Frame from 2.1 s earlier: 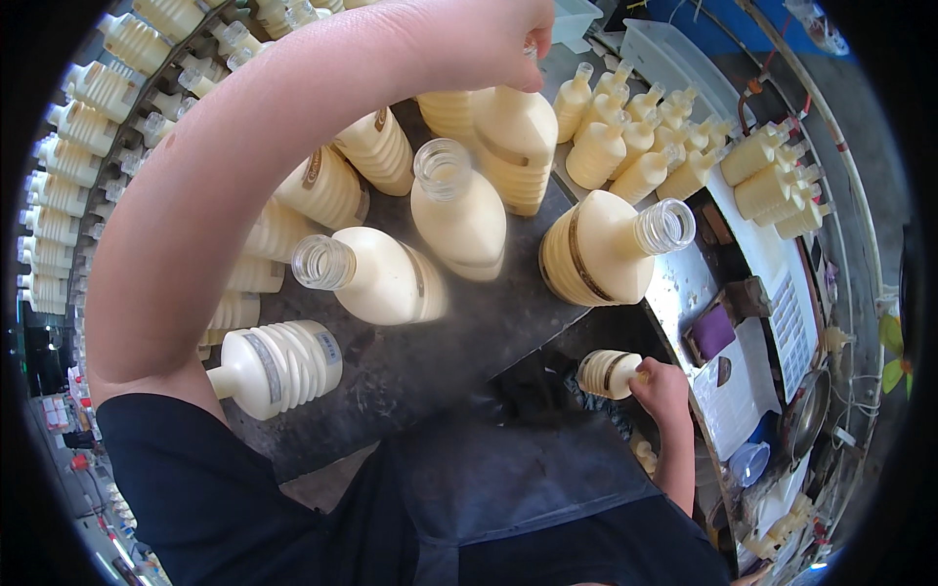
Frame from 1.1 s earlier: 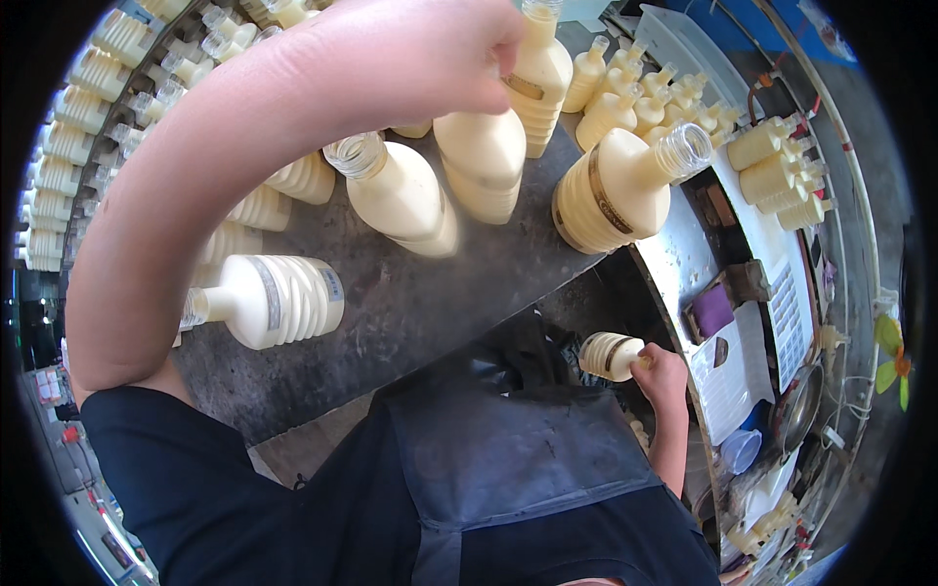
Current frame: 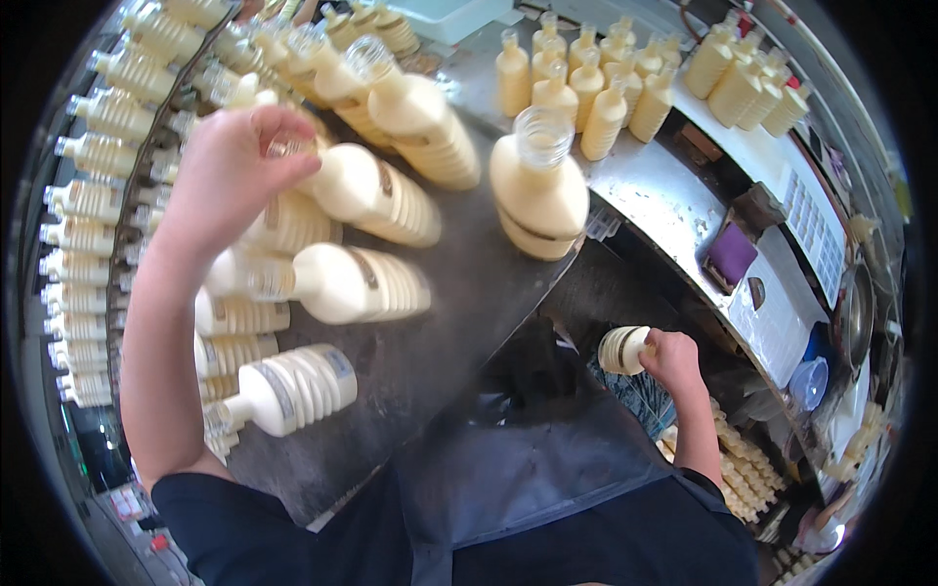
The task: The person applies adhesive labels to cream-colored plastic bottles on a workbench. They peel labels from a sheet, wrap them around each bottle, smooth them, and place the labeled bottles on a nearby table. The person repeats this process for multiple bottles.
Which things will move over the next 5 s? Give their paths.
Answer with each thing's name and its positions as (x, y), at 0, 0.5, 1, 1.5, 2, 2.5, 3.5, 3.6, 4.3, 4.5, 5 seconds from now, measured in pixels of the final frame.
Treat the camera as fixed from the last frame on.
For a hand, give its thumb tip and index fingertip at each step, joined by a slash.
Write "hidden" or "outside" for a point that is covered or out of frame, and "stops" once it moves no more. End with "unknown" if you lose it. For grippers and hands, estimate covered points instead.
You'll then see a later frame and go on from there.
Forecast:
cream ribbed bottle with label: (374, 195) (372, 191) (362, 197) (346, 203) stops
cream ribbed bottle with label: (356, 284) (356, 284) (356, 284) (331, 277) (314, 266) (321, 276) stops
cream ribbed bottle with label: (293, 388) (293, 388) (293, 388) (293, 388) (293, 388) (283, 390) (259, 378) (258, 377) (263, 360) stops
cream ribbed bottle with label: (538, 190) (538, 190) (538, 190) (538, 190) (538, 190) (538, 190) (538, 190) (538, 190) (538, 190) (560, 182) (511, 274)
cream ribbed bottle with label: (626, 350) (632, 347) (625, 353) (625, 355) (615, 381) (562, 393) (291, 336) (291, 335) (289, 318) stops
left hand: (305, 161)/(299, 132) (305, 152)/(298, 127) (286, 160)/(271, 136) (261, 272)/(257, 245) (246, 233)/(243, 201) (223, 388)/(203, 362) (210, 379)/(194, 355) (209, 377)/(193, 352) (203, 373)/(182, 338) (168, 386)/(154, 362) (202, 464)/(194, 454)
right hand: (646, 354)/(651, 345) (652, 351)/(656, 341) (646, 358)/(653, 348) (645, 364)/(651, 354) (647, 403)/(651, 387) (611, 449)/(650, 392) (236, 327)/(230, 302) (234, 326)/(229, 302) (389, 159)/(350, 93) (530, 131)/(548, 74) (465, 414)/(445, 403)

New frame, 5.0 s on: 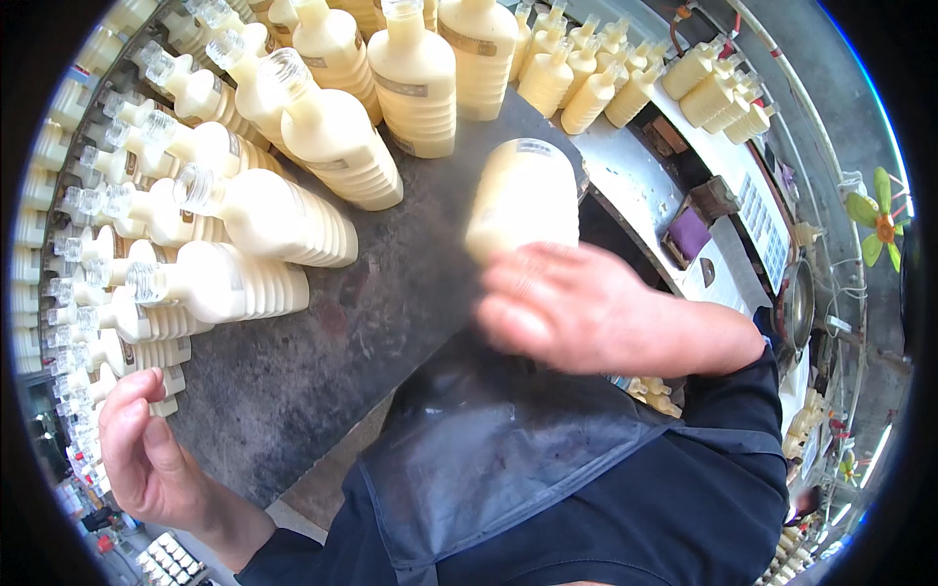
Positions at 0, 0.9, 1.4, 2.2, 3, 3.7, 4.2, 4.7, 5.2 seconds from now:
cream ribbed bottle with label: (523, 205) (325, 376) (225, 324) (224, 312) (214, 332) (209, 345) stops
left hand: (150, 418)/(140, 400) (214, 503)/(206, 499) (258, 522)/(253, 519) (282, 494)/(281, 491) (317, 454)/(308, 452) (318, 455)/(307, 451) (326, 454)/(306, 450) stops
right hand: (517, 321)/(504, 303) (273, 470)/(205, 400) (160, 366)/(141, 331) (163, 302)/(150, 268) (155, 295)/(143, 253) (129, 359)/(64, 338) (336, 407)/(300, 409) (335, 398)/(301, 402) (337, 397)/(304, 400)

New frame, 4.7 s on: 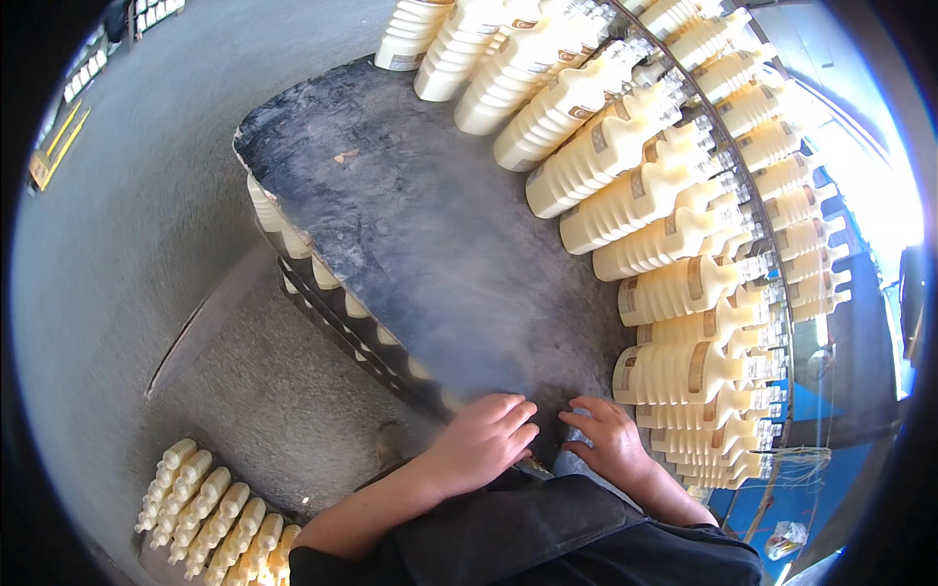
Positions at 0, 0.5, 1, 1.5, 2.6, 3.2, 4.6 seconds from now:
left hand: (524, 453)/(531, 428) (527, 453)/(534, 428) (528, 453)/(533, 427) (530, 448)/(530, 429) (514, 437)/(519, 419) (505, 409)/(509, 403) (550, 421)/(559, 422)
right hand: (569, 448)/(565, 415) (571, 451)/(566, 418) (569, 450)/(566, 417) (571, 445)/(567, 414) (558, 436)/(557, 414) (570, 472)/(577, 449) (622, 541)/(626, 532)

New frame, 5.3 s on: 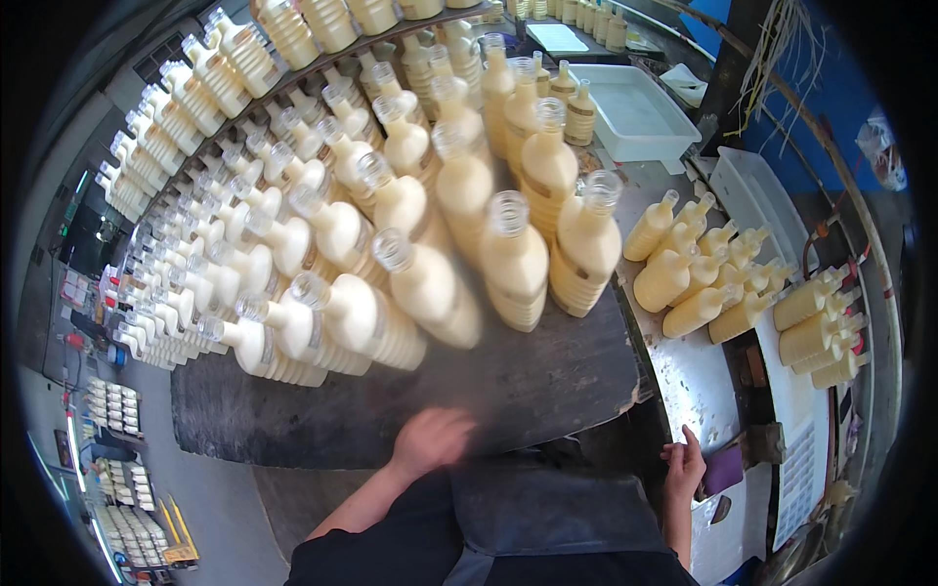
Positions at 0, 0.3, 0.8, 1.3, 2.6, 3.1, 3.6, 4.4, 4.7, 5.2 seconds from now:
left hand: (460, 435)/(471, 423) (457, 442)/(462, 419) (454, 448)/(453, 418) (472, 448)/(467, 420) (570, 433)/(572, 422) (555, 439)/(552, 441) (526, 461)/(523, 465) (536, 432)/(532, 438) (611, 396)/(607, 401) (605, 402)/(598, 404)
right hand: (677, 445)/(683, 425) (669, 461)/(682, 445) (662, 467)/(683, 446) (666, 460)/(690, 440) (650, 442)/(651, 435) (659, 459)/(666, 449) (662, 462)/(666, 461) (664, 445)/(666, 447) (662, 444)/(666, 444) (713, 518)/(727, 515)

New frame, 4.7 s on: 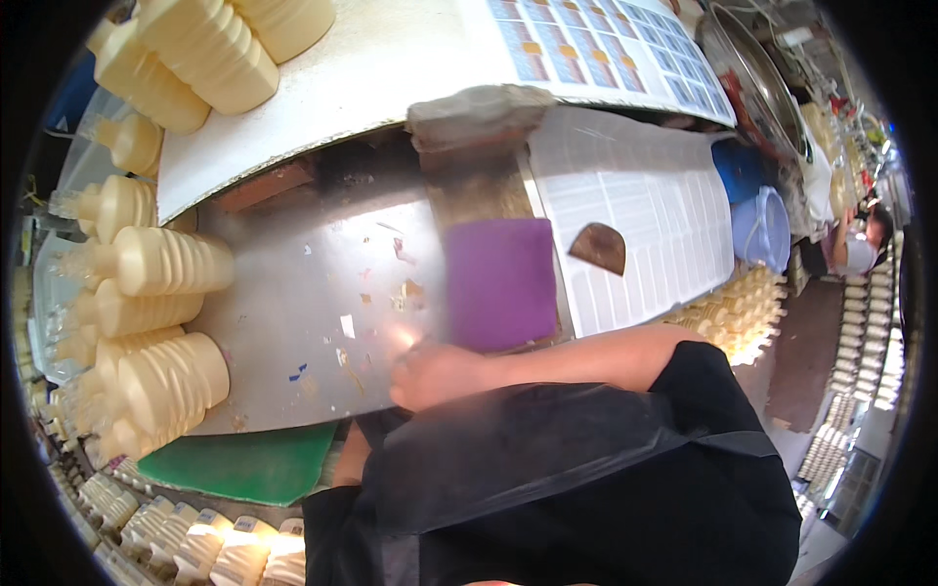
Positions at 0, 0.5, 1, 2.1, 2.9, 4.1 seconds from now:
plain cream ribbed bottle: (169, 261) (169, 261) (185, 239) (481, 188) (479, 209) (478, 207)
small brown scraper: (598, 248) (594, 225) (635, 248) (683, 358) hidden hidden
left hand: (359, 378)/(368, 374) (366, 388)/(372, 388) (98, 211)/(68, 225) (479, 85)/(420, 55) (489, 218)/(414, 143) (460, 253)/(412, 207)
right hand: (412, 404)/(416, 388) (610, 228)/(615, 195) (649, 246)/(641, 223) (687, 322)/(681, 323) (546, 290)/(553, 215) (585, 338)/(592, 337)

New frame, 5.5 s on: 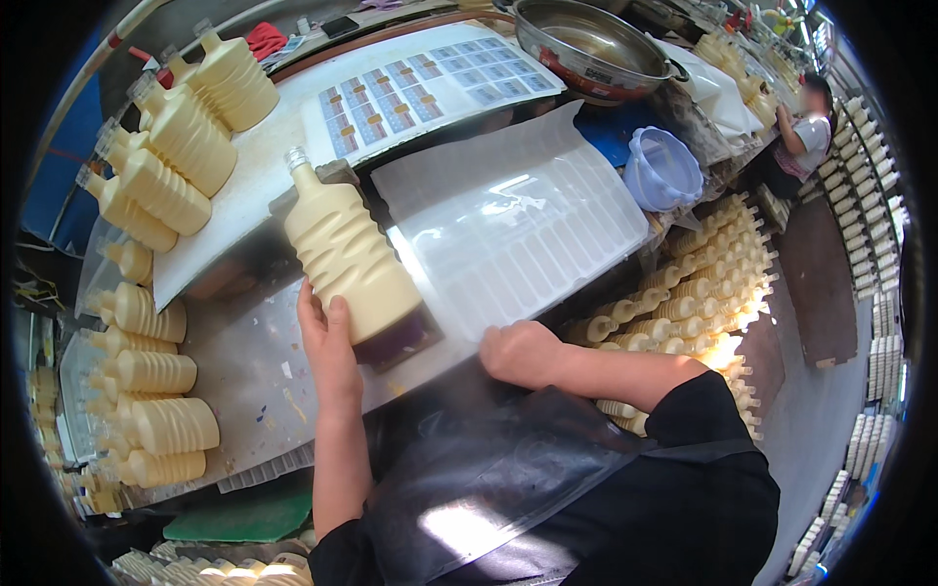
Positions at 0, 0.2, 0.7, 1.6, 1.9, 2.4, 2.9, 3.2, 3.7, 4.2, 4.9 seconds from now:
small brown scraper: hidden hidden (554, 303) (609, 240) (635, 272) (573, 268) (622, 192) (675, 191) (747, 172) (709, 133) hidden
translucent white cover sheet: (513, 220) (510, 219) (507, 208) (535, 179) (574, 188) (570, 174) (570, 139) (607, 146) (661, 128) (629, 150) (709, 91)
left hand: (336, 297)/(312, 277) (335, 295)/(310, 275) (357, 317)/(310, 291) (480, 343)/(479, 337) (481, 341)/(480, 335) (479, 338)/(483, 328) (481, 336)/(483, 327) (481, 337)/(485, 326) (479, 336)/(485, 322) (477, 340)/(482, 323) (434, 349)/(445, 338)
right hand: (496, 357)/(499, 354) (492, 357)/(495, 353) (524, 266)/(524, 268) (617, 186)/(622, 195) (642, 221)/(654, 229) (560, 224)/(570, 223) (615, 153)/(612, 150) (674, 136)/(671, 130) (747, 108)/(746, 99) (700, 70)/(699, 66) (723, 111)/(725, 105)

